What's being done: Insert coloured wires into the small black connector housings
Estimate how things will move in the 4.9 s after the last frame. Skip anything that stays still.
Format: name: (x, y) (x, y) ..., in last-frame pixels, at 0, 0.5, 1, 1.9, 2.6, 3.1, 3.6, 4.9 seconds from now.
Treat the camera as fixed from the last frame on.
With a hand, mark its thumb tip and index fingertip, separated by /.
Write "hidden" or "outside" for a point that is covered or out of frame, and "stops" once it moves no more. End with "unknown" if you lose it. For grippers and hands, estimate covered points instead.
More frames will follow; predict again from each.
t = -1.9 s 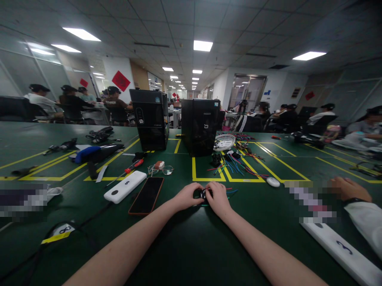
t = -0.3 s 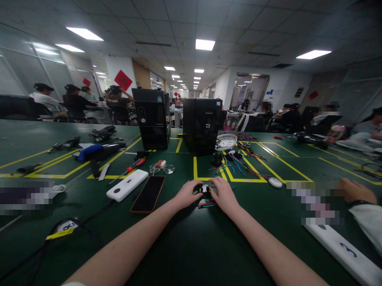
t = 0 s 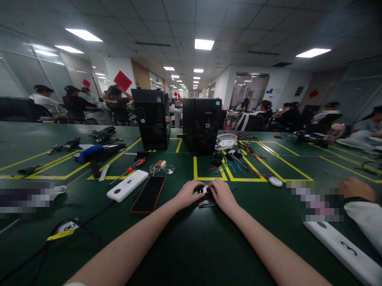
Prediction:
small black connector socket: (207, 191) (206, 191) (204, 188) (206, 187) (232, 188) (273, 183) (272, 184) (270, 181)
bunch of coloured wires: (208, 204) (208, 204) (206, 203) (213, 200) (251, 195) hidden hidden hidden
right hand: (212, 187)/(209, 189) (212, 187)/(209, 189) (207, 192)/(205, 194) (207, 200)/(202, 199) (234, 192)/(236, 190) (275, 183)/(279, 186) (273, 186)/(274, 186) (271, 183)/(272, 184)

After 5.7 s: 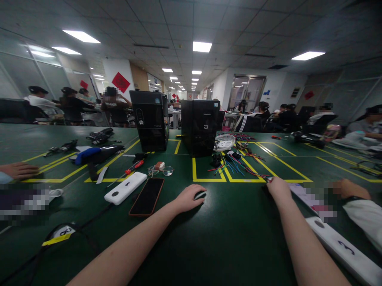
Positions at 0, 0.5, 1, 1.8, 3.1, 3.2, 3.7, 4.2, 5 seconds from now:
small black connector socket: (268, 182) hidden hidden (270, 185) (271, 185) (271, 185) (270, 184) (264, 183) (203, 194)
bunch of coloured wires: hidden hidden hidden (278, 196) (279, 201) (280, 202) (277, 199) (273, 195) (228, 192)
left hand: (204, 200)/(208, 191) (204, 200)/(208, 192) (205, 200)/(208, 193) (205, 201)/(208, 195) (205, 201)/(208, 195) (205, 201)/(208, 195) (202, 195)/(201, 193) (202, 190)/(197, 195) (204, 201)/(203, 191)

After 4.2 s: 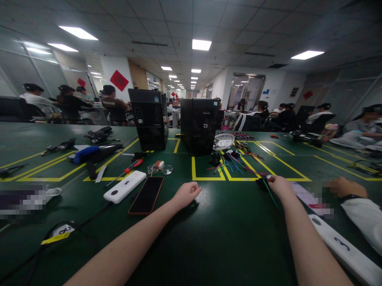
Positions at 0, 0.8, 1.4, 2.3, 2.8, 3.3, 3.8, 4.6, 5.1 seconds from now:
small black connector socket: (263, 181) (202, 192) (201, 192) (199, 192) stops
bunch of coloured wires: (271, 193) (227, 190) (227, 191) (224, 194) (225, 193) (225, 193) (226, 193) (226, 194) (223, 191)
left hand: (201, 188)/(196, 194) (204, 199)/(202, 189) (203, 199)/(202, 190) (196, 194)/(199, 189) (198, 196)/(199, 189) (200, 197)/(199, 189) (201, 197)/(199, 189) (202, 198)/(198, 189) (200, 193)/(196, 186)
right hand: (269, 183)/(265, 183) (207, 190)/(202, 191) (207, 191)/(202, 193) (195, 198)/(191, 189) (200, 194)/(193, 189) (200, 194)/(197, 193) (200, 194)/(198, 194) (203, 189)/(202, 191) (202, 192)/(201, 192)

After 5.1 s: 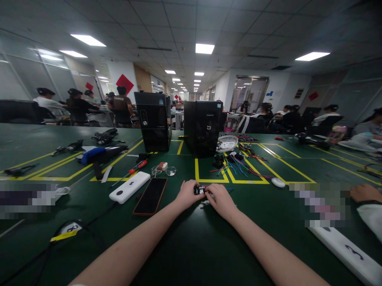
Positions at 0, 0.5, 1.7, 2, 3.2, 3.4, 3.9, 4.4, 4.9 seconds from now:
bunch of coloured wires: (227, 194) (232, 200) (232, 198) (232, 199) (232, 198) (232, 199) (210, 206) stops
right hand: (207, 194)/(206, 194) (207, 191)/(205, 192) (208, 191)/(205, 191) (209, 191)/(205, 191) (209, 191)/(205, 191) (209, 192)/(205, 191) (209, 191)/(203, 184) (211, 191)/(207, 187) (215, 184)/(213, 184)

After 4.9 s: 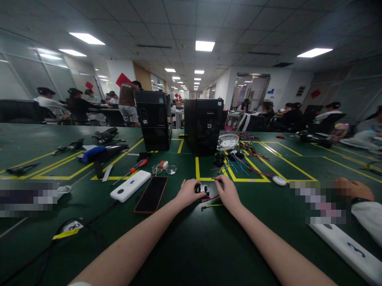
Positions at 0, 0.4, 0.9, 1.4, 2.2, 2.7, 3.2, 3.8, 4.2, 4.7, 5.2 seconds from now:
small black connector socket: (206, 190) (204, 186) (206, 189) (206, 187) (233, 186) (276, 185) stops
bunch of coloured wires: (211, 202) (207, 202) (206, 206) (204, 204) hidden hidden hidden hidden hidden hidden (284, 200)
left hand: (205, 194)/(201, 186) (203, 190)/(201, 182) (203, 190)/(202, 180) (202, 190)/(201, 180) (205, 194)/(208, 180) (205, 195)/(209, 184) (205, 194)/(209, 188) (205, 195)/(209, 190) stops
right hand: (216, 183)/(213, 183) (208, 204)/(203, 200) (212, 206)/(208, 205) (212, 203)/(206, 200) (234, 190)/(238, 189) (272, 184)/(280, 186) unknown

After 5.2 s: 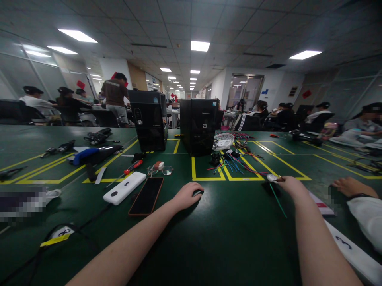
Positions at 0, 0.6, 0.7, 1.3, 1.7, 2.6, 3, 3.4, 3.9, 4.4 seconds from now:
small black connector socket: (270, 182) (270, 182) (270, 183) (270, 182) (268, 184) (269, 182) (269, 183) (269, 182) (249, 182) (204, 194)
bunch of coloured wires: (278, 198) (278, 198) (278, 198) (278, 198) (278, 197) (277, 198) (277, 198) (277, 197) (263, 193) (235, 195)
right hand: (279, 181)/(278, 181) (278, 185)/(275, 183) (277, 185)/(275, 184) (274, 182)/(272, 180) (282, 176)/(278, 173) (277, 185)/(273, 185) (275, 186)/(271, 185) (275, 185)/(271, 185) (256, 183)/(252, 182) (209, 190)/(204, 191)

